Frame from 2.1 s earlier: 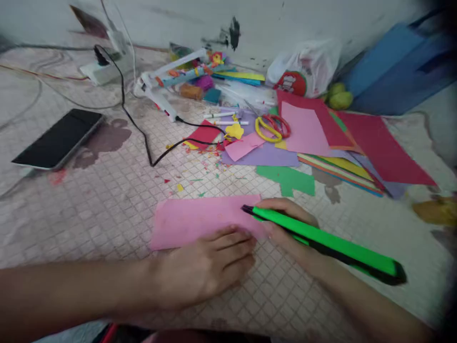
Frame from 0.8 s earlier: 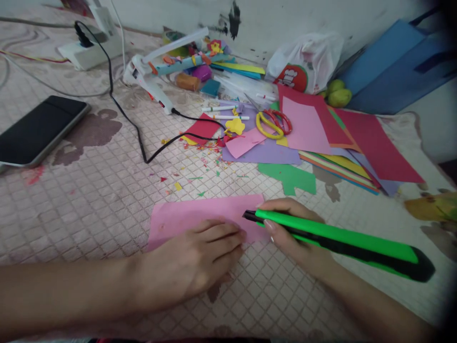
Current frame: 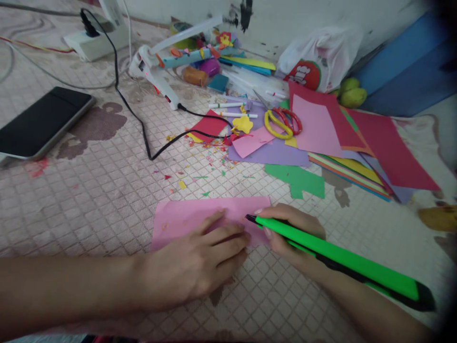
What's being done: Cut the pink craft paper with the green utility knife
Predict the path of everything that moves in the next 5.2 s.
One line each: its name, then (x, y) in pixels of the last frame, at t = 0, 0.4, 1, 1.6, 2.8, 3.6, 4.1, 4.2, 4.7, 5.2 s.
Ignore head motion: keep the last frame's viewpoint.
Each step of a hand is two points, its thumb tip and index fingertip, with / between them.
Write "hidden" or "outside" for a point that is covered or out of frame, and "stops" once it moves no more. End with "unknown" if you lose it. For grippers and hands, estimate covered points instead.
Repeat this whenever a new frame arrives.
left hand: (236, 269)/(253, 257) (236, 271)/(253, 259) (235, 271)/(252, 259) (237, 278)/(250, 258) (237, 276)/(250, 258) (231, 227)/(243, 223) (232, 230)/(241, 227) (233, 233)/(241, 229) (234, 240)/(241, 233) (234, 239)/(241, 233)

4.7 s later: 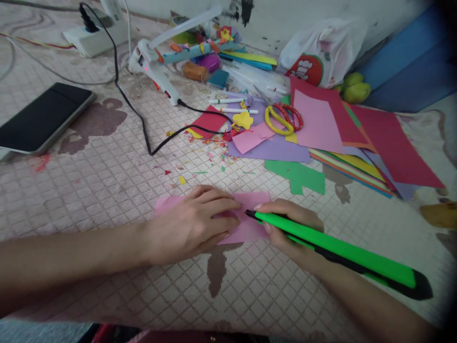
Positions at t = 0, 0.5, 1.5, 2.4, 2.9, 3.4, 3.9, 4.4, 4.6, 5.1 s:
green utility knife: (336, 249) (333, 249) (342, 242) (368, 264) (350, 262) (338, 259) (335, 258) (345, 260) (342, 253) (346, 261)
pink craft paper strip: (213, 219) (212, 219) (213, 217) (221, 231) (217, 234) (217, 233) (217, 234) (217, 234) (217, 235) (218, 240)
left hand: (233, 234)/(240, 228) (232, 232)/(239, 228) (231, 244)/(237, 239) (232, 283)/(252, 270) (228, 274)/(255, 263) (230, 271)/(253, 261) (232, 270)/(254, 260) (231, 269)/(255, 261) (229, 266)/(255, 258) (229, 267)/(251, 258)
right hand: (266, 221)/(257, 214) (265, 219)/(255, 215) (274, 216)/(267, 210) (286, 219)/(283, 207) (274, 225)/(265, 220) (267, 222)/(258, 216) (267, 223)/(257, 216) (268, 226)/(261, 215) (271, 220)/(263, 212) (270, 224)/(261, 216)

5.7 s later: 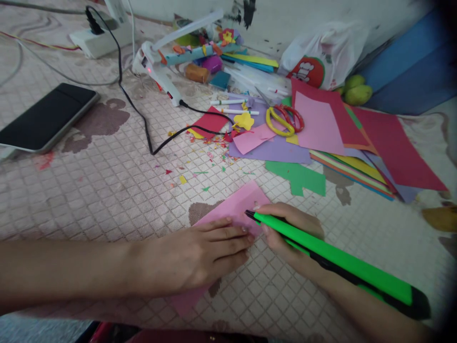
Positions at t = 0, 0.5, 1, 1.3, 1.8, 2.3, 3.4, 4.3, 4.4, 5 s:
pink craft paper strip: (218, 240) (218, 241) (218, 241) (219, 241) (218, 241) (219, 244) (231, 248) stops
left hand: (229, 268)/(251, 258) (230, 269)/(253, 259) (229, 269)/(251, 258) (230, 268)/(252, 259) (230, 268)/(252, 258) (235, 265)/(253, 258) (240, 279)/(259, 253) (228, 282)/(259, 254) stops

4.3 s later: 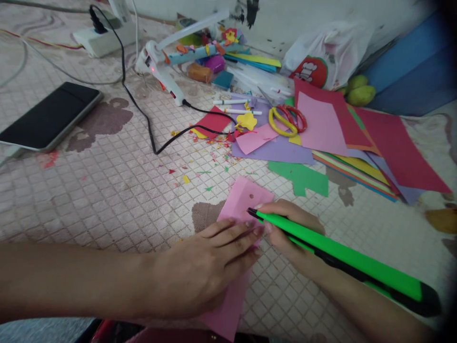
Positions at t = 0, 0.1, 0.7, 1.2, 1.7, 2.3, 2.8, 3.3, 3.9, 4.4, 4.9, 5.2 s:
green utility knife: (341, 255) (341, 256) (337, 258) (349, 257) (351, 260) (332, 257) (329, 258) (342, 257) (330, 256) (339, 257) (356, 259) (342, 262)
pink craft paper strip: (236, 248) (236, 248) (236, 248) (235, 249) (234, 249) (238, 250) (238, 251) (239, 251) (239, 251) (239, 250) (241, 253) (246, 254)
left hand: (232, 282)/(263, 255) (232, 282)/(263, 254) (233, 282)/(263, 254) (237, 276)/(263, 254) (240, 280)/(262, 260) (249, 288)/(264, 256) (249, 287)/(263, 255) (242, 284)/(264, 257) (245, 283)/(263, 256) (245, 283)/(263, 257) (239, 276)/(258, 266) (248, 299)/(265, 260)
right hand: (269, 218)/(259, 214) (269, 219)/(259, 213) (267, 225)/(259, 215) (272, 219)/(265, 211) (274, 220)/(265, 212) (265, 221)/(254, 213) (262, 224)/(251, 213) (268, 220)/(260, 212) (262, 221)/(253, 213) (265, 222)/(258, 211) (277, 220)/(270, 210) (268, 222)/(260, 214)

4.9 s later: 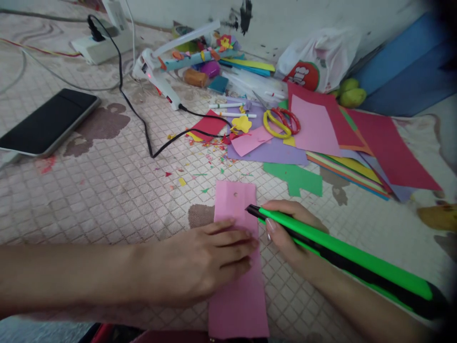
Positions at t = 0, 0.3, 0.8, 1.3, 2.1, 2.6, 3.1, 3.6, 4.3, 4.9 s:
green utility knife: (344, 255) (331, 259) (336, 263) (324, 252) (317, 250) (311, 255) (309, 253) (308, 254) (315, 256) (309, 256)
pink craft paper strip: (237, 253) (242, 254) (242, 254) (242, 251) (241, 245) stops
left hand: (234, 276)/(253, 265) (244, 299)/(261, 260) (245, 316)/(257, 269) (247, 322)/(251, 271) (241, 334)/(258, 265) (241, 322)/(251, 267) (242, 322)/(253, 267) (241, 327)/(252, 268) stops
right hand: (271, 219)/(264, 210) (262, 222)/(254, 214) (263, 224)/(254, 215) (251, 220)/(242, 209) (254, 223)/(244, 213) (246, 225)/(235, 215) (244, 229)/(236, 216) (244, 229)/(235, 216) (246, 224)/(236, 217) (244, 227)/(235, 216)

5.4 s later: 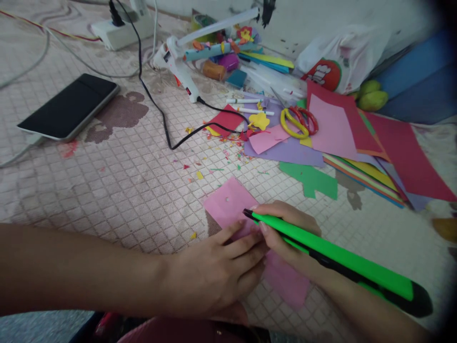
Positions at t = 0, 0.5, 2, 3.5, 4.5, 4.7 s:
green utility knife: (336, 256) (356, 261) (329, 256) (326, 259) (330, 261) (330, 261)
left hand: (257, 319)/(267, 265) (264, 325)/(267, 270) (257, 317)/(268, 263) (263, 315)/(268, 267) stops
right hand: (264, 223)/(255, 213) (279, 222)/(272, 213) (257, 228)/(248, 218) stops

